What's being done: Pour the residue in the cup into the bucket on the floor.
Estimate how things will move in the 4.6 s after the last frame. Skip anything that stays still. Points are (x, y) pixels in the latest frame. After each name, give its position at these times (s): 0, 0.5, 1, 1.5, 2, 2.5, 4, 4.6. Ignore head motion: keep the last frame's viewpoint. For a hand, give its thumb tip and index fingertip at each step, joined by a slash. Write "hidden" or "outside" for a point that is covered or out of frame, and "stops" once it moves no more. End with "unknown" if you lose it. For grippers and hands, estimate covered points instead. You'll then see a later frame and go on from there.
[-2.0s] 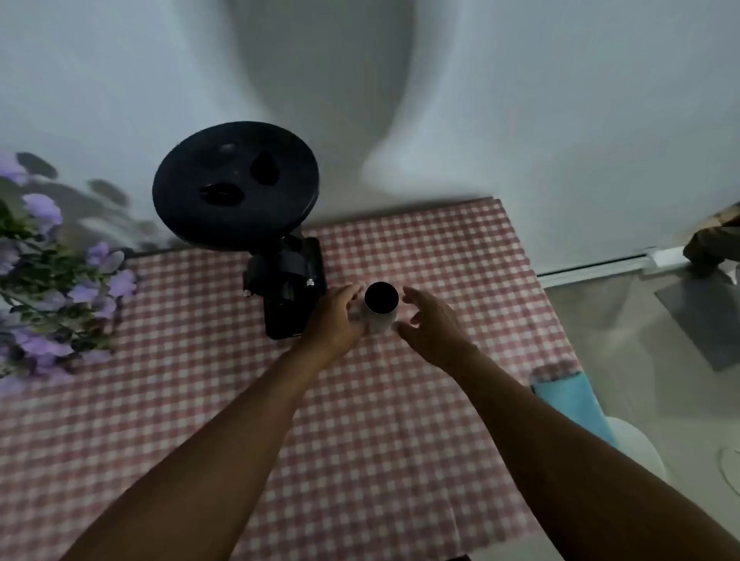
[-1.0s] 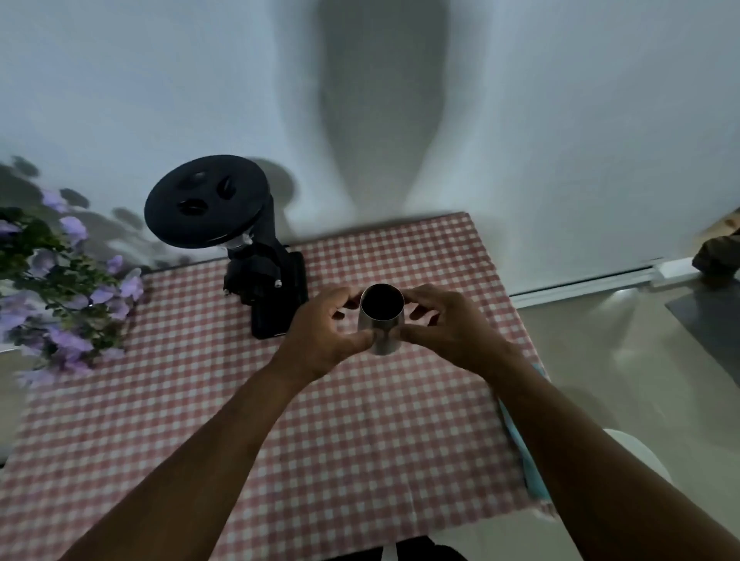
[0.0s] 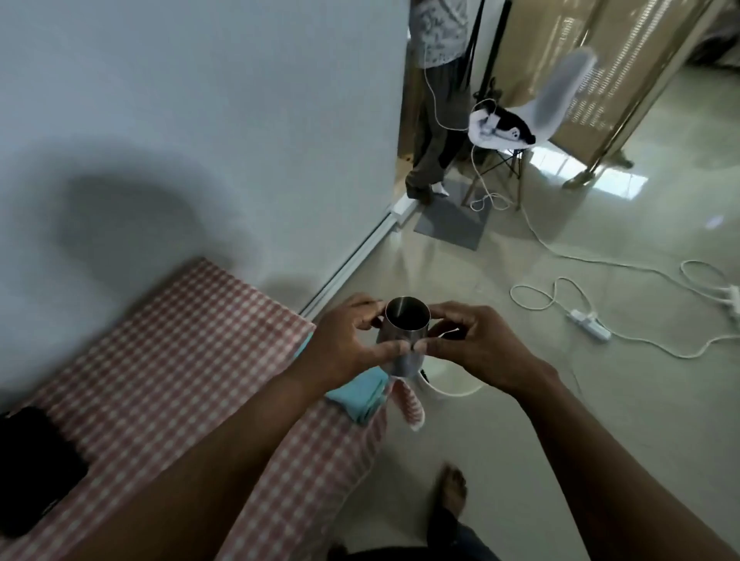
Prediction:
stainless steel cup: (404, 335) (511, 290) (497, 306) (461, 340) (451, 356) (443, 362) (453, 357) (458, 350)
left hand: (406, 345)/(400, 311) (516, 300)/(509, 276) (500, 314)/(490, 298) (467, 346)/(458, 335) (457, 360)/(449, 350) (455, 358)/(443, 356) (465, 356)/(455, 354) (468, 349)/(457, 343)
right hand: (419, 348)/(412, 316) (529, 299)/(521, 277) (512, 312)/(508, 296) (491, 350)/(492, 349) (489, 375)/(488, 379) (488, 368)/(486, 370) (489, 369)/(487, 368) (492, 357)/(489, 359)

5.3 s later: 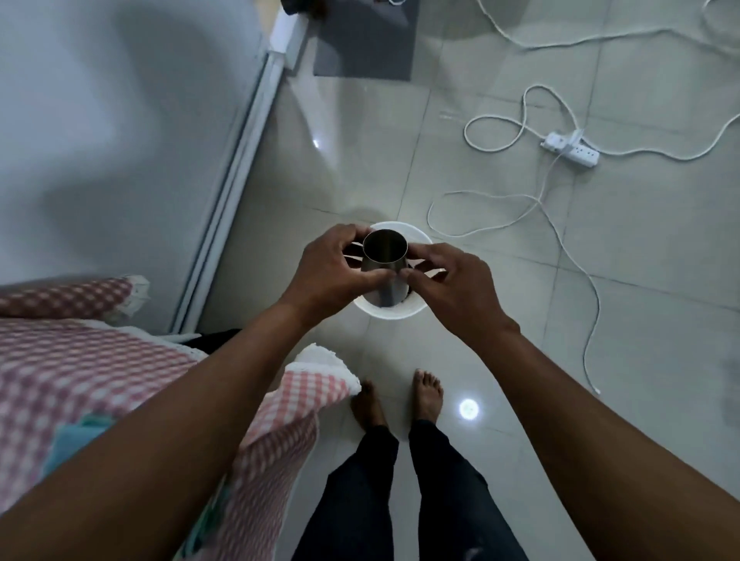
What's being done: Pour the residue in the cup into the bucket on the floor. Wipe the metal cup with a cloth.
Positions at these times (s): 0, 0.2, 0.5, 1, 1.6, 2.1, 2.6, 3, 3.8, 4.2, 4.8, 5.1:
stainless steel cup: (384, 266) (335, 283) (152, 396) outside outside outside outside outside outside outside outside outside
light blue cloth: (83, 445) (83, 445) (83, 445) (83, 445) (83, 445) (101, 478) (79, 501) outside outside outside outside outside
left hand: (390, 274)/(375, 241) (337, 303)/(318, 249) (161, 426)/(113, 348) outside outside outside outside outside outside outside outside outside
right hand: (405, 274)/(399, 248) (361, 294)/(352, 259) (205, 394)/(175, 349) outside outside outside/(48, 524) outside/(1, 534) outside outside outside outside outside

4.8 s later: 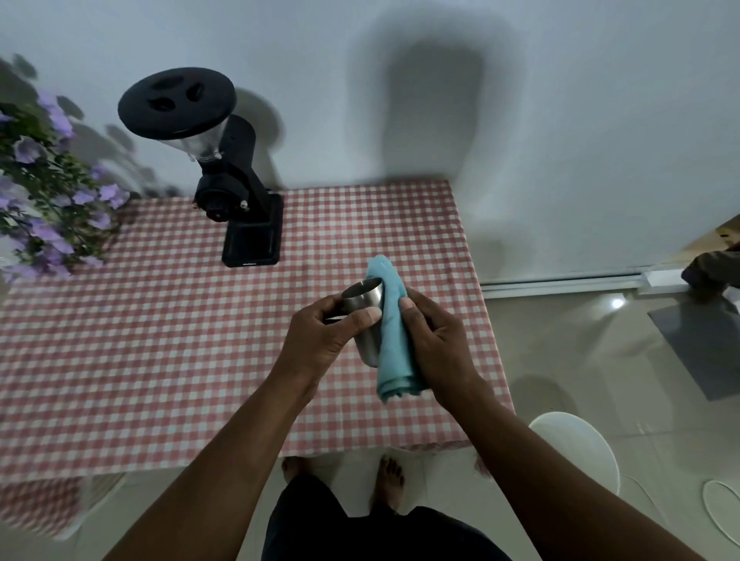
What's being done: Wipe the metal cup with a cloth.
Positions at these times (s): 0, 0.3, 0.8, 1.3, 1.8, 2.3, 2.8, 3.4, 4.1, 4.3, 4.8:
stainless steel cup: (367, 320) (352, 312) (337, 307) (348, 317) (344, 313) (342, 298) (336, 310) (341, 309) (337, 305) (344, 315) (345, 319)
light blue cloth: (394, 331) (376, 335) (363, 327) (375, 345) (374, 335) (365, 320) (365, 334) (365, 329) (364, 323) (377, 335) (383, 345)
left hand: (371, 311)/(368, 297) (358, 306)/(360, 294) (341, 303)/(351, 298) (342, 301)/(349, 298) (345, 303)/(346, 301) (348, 299)/(345, 289) (342, 312)/(344, 298) (343, 308)/(345, 288) (347, 307)/(348, 291) (352, 313)/(351, 300) (340, 314)/(342, 295)
right hand: (401, 306)/(388, 293) (386, 331)/(389, 298) (373, 337)/(370, 302) (390, 334)/(385, 305) (389, 326)/(382, 297) (376, 319)/(376, 282) (377, 328)/(370, 294) (377, 320)/(375, 285) (376, 323)/(373, 285) (385, 312)/(369, 287) (393, 317)/(369, 292)

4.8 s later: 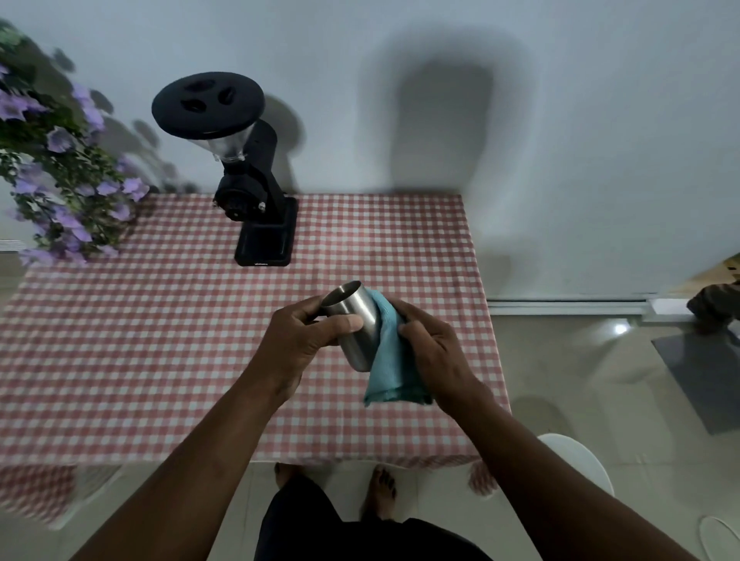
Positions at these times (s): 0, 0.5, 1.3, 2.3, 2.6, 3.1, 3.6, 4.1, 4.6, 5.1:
stainless steel cup: (356, 325) (356, 329) (356, 321) (350, 320) (348, 317) (350, 320) (356, 314) (355, 312) (370, 323) (375, 312)
light blue cloth: (392, 353) (390, 345) (388, 354) (378, 346) (379, 347) (373, 338) (371, 337) (380, 330) (409, 358) (393, 343)
left hand: (352, 319)/(354, 301) (354, 323)/(358, 311) (364, 313)/(360, 290) (367, 323)/(362, 310) (353, 317)/(352, 302) (357, 322)/(359, 296) (364, 317)/(362, 297) (366, 313)/(362, 294) (366, 314)/(372, 290) (380, 318)/(376, 297)
right hand: (404, 326)/(381, 299) (401, 321)/(381, 294) (403, 321)/(381, 297) (389, 328)/(386, 299) (389, 348)/(386, 310) (385, 351)/(379, 307) (384, 334)/(384, 289) (387, 322)/(381, 279) (415, 321)/(393, 298) (406, 329)/(405, 288)

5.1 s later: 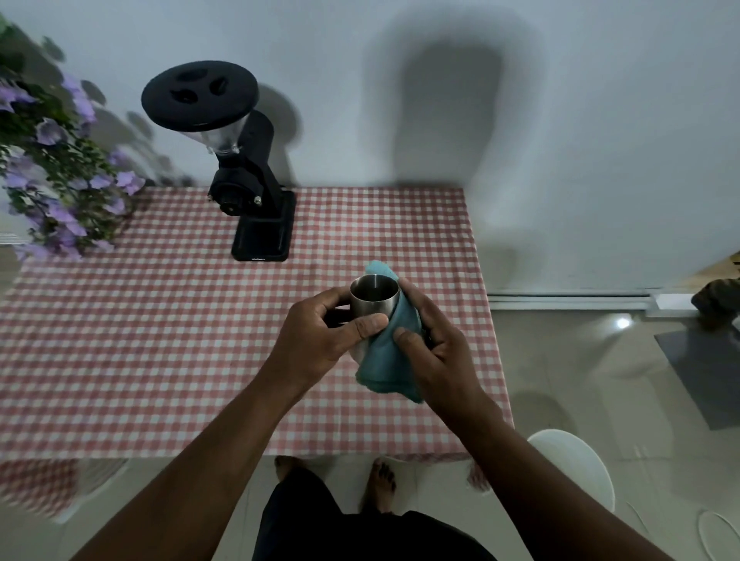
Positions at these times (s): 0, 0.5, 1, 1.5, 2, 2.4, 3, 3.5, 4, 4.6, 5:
stainless steel cup: (371, 311) (372, 320) (365, 333) (360, 318) (369, 315) (361, 328) (363, 328) (369, 329) (367, 329) (365, 340) (364, 352)
light blue cloth: (390, 342) (388, 359) (412, 325) (407, 320) (407, 322) (408, 330) (405, 345) (410, 353) (411, 337) (445, 341) (446, 359)
left hand: (376, 317)/(373, 296) (380, 317)/(381, 298) (369, 335)/(369, 303) (373, 347)/(359, 290) (381, 339)/(372, 278) (374, 357)/(371, 302) (370, 365)/(366, 301) (372, 359)/(373, 301) (374, 357)/(378, 306) (379, 361)/(369, 309) (380, 368)/(372, 320)
right hand: (402, 328)/(402, 286) (397, 332)/(391, 299) (404, 325)/(407, 284) (390, 340)/(393, 315) (390, 338)/(395, 314) (390, 355)/(391, 331) (388, 348)/(387, 333) (391, 348)/(395, 333) (397, 354)/(396, 331) (455, 333)/(446, 320) (452, 404)/(457, 358)

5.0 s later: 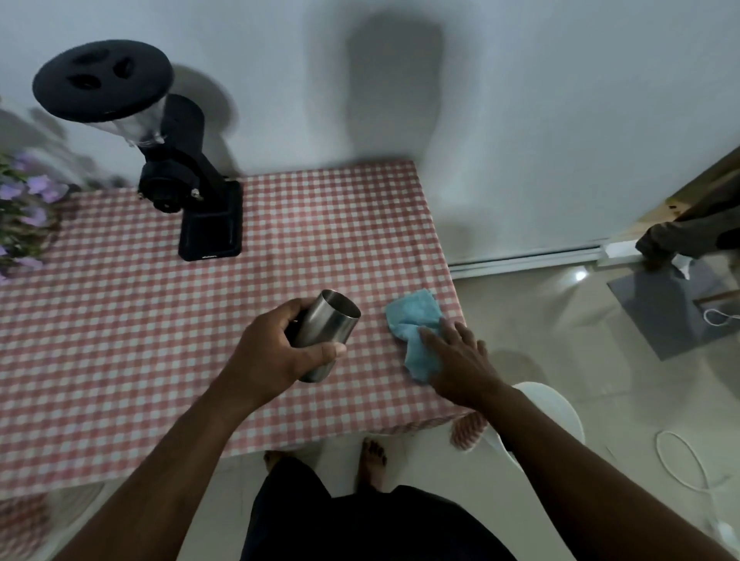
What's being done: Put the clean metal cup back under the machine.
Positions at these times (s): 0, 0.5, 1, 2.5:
stainless steel cup: (324, 334) (316, 334) (230, 304) (193, 229)
light blue cloth: (416, 331) (426, 324) (433, 327) (433, 327)
left hand: (342, 348)/(329, 302) (327, 343)/(315, 304) (230, 298)/(230, 276) (191, 232)/(188, 218)
right hand: (423, 373)/(423, 328) (386, 349)/(389, 316) (252, 305)/(246, 280) (206, 234)/(207, 214)

